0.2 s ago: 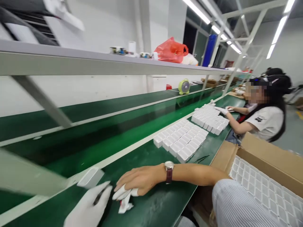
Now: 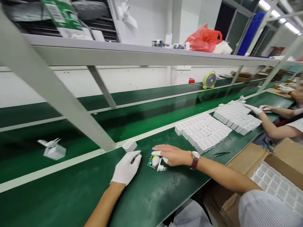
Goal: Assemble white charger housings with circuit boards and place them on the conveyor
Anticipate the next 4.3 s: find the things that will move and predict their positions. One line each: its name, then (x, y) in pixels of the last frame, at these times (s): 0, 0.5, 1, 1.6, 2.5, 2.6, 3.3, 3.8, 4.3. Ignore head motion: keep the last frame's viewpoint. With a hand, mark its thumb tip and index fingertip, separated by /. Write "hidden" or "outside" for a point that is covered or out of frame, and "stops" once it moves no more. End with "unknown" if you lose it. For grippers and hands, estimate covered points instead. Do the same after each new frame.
white charger housing: (130, 146) (130, 146) (130, 146) (129, 145) (141, 153) (142, 154) (143, 157) stops
circuit board with white plug cap: (156, 163) (151, 166) (139, 157) (141, 148) (137, 144) (136, 144) (135, 146) stops
left hand: (138, 156)/(139, 152) (154, 168)/(155, 153) (146, 158)/(142, 146) (137, 152)/(126, 140) (142, 154)/(140, 146) (143, 154)/(142, 146) (144, 157)/(145, 153) (144, 156)/(142, 156) (144, 156)/(140, 157)
right hand: (166, 159)/(152, 155) (162, 167)/(155, 157) (152, 163)/(144, 144) (152, 155)/(147, 142) (154, 153)/(148, 142) (154, 153)/(147, 142) (154, 156)/(147, 142) (153, 156)/(146, 143) (152, 156)/(145, 145)

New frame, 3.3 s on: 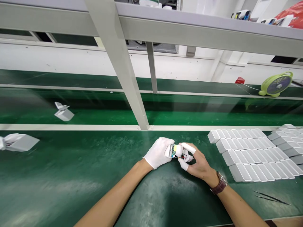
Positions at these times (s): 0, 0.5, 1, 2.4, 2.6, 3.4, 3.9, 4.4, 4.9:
circuit board with white plug cap: (178, 151) (177, 152) (179, 151) hidden (173, 151) (171, 144) (169, 149) (161, 153) (156, 153)
right hand: (183, 159)/(182, 144) (182, 159)/(181, 144) (182, 159)/(180, 145) (183, 155)/(178, 144) (179, 159)/(174, 150) (179, 161)/(175, 159) (178, 159)/(174, 150) (177, 159)/(171, 154) (176, 157)/(170, 153)

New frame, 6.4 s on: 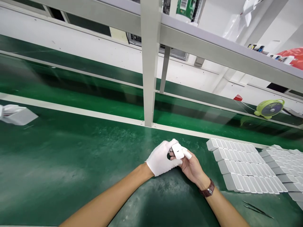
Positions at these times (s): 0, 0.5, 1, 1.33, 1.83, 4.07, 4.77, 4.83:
white charger housing: (178, 151) (178, 150) (181, 155) (178, 151) (178, 151) (173, 161) (174, 157) (174, 156)
circuit board with white plug cap: (178, 140) (177, 141) (175, 142) hidden hidden (168, 153) (170, 154) (171, 151)
black tweezers: (258, 211) (258, 211) (258, 211) (258, 211) (258, 211) (257, 213) (199, 163) (200, 158)
left hand: (179, 160)/(179, 147) (177, 160)/(178, 144) (178, 161)/(183, 153) (177, 157)/(180, 146) (176, 158)/(179, 143) (174, 158)/(170, 136) (174, 158)/(177, 145) (174, 155)/(173, 141)
right hand: (182, 150)/(177, 146) (182, 150)/(176, 147) (182, 152)/(176, 147) (181, 152)/(174, 149) (182, 152)/(175, 150) outside/(257, 216) (198, 166)/(190, 159) (197, 160)/(191, 152)

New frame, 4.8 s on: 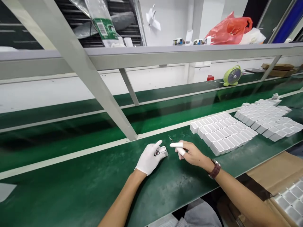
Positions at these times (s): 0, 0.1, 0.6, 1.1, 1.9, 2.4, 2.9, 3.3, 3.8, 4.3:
white charger housing: (162, 152) (162, 151) (151, 141) (158, 154) (158, 158) (159, 158) (159, 158) (159, 157) (154, 155) (156, 157)
black tweezers: (179, 146) (177, 141) (173, 135) (171, 137) (164, 141) (163, 142) (162, 142) (164, 142) stops
left hand: (163, 153)/(161, 141) (161, 150)/(157, 140) (151, 143)/(154, 141) (166, 155)/(159, 146) (165, 160)/(160, 149) unknown
right hand: (178, 148)/(171, 146) (176, 144)/(168, 141) (172, 139)/(169, 133) (169, 145)/(166, 146) (166, 153)/(162, 151) (166, 154)/(162, 151) (165, 154)/(160, 151) (166, 154)/(162, 153) (167, 151)/(163, 149) (167, 154)/(163, 150)

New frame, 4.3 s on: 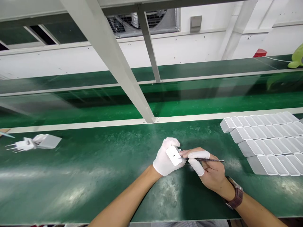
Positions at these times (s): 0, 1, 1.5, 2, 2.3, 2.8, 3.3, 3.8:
white charger housing: (174, 155) (177, 156) (178, 156) (173, 151) (173, 153) (173, 153) (168, 150) (174, 162)
black tweezers: (202, 160) (199, 162) (200, 157) (203, 154) (201, 155) (202, 156) (204, 162) (290, 200)
left hand: (184, 159)/(177, 145) (186, 156)/(178, 153) (187, 154)/(175, 159) (184, 150)/(175, 151) (185, 154)/(176, 150) (184, 156)/(176, 149) (179, 150)/(172, 141) (188, 164)/(179, 152)
right hand: (191, 162)/(187, 158) (188, 163)/(185, 161) (190, 158)/(185, 157) (191, 154)/(186, 151) (191, 156)/(187, 152) (191, 159)/(188, 154) (200, 164)/(194, 156) outside/(288, 191)

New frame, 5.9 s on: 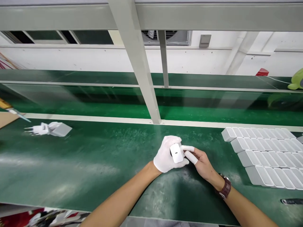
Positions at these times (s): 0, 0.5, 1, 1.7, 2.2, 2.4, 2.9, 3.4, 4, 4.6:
white charger housing: (177, 153) (181, 154) (180, 152) (179, 146) (184, 148) (185, 149) (187, 151) (186, 151) (185, 146) (186, 150)
right hand: (186, 153)/(179, 148) (185, 152)/(181, 147) (186, 151)/(183, 146) (186, 154)/(190, 137) (190, 148)/(188, 147) (190, 149)/(186, 148) (190, 151)/(182, 148) unknown

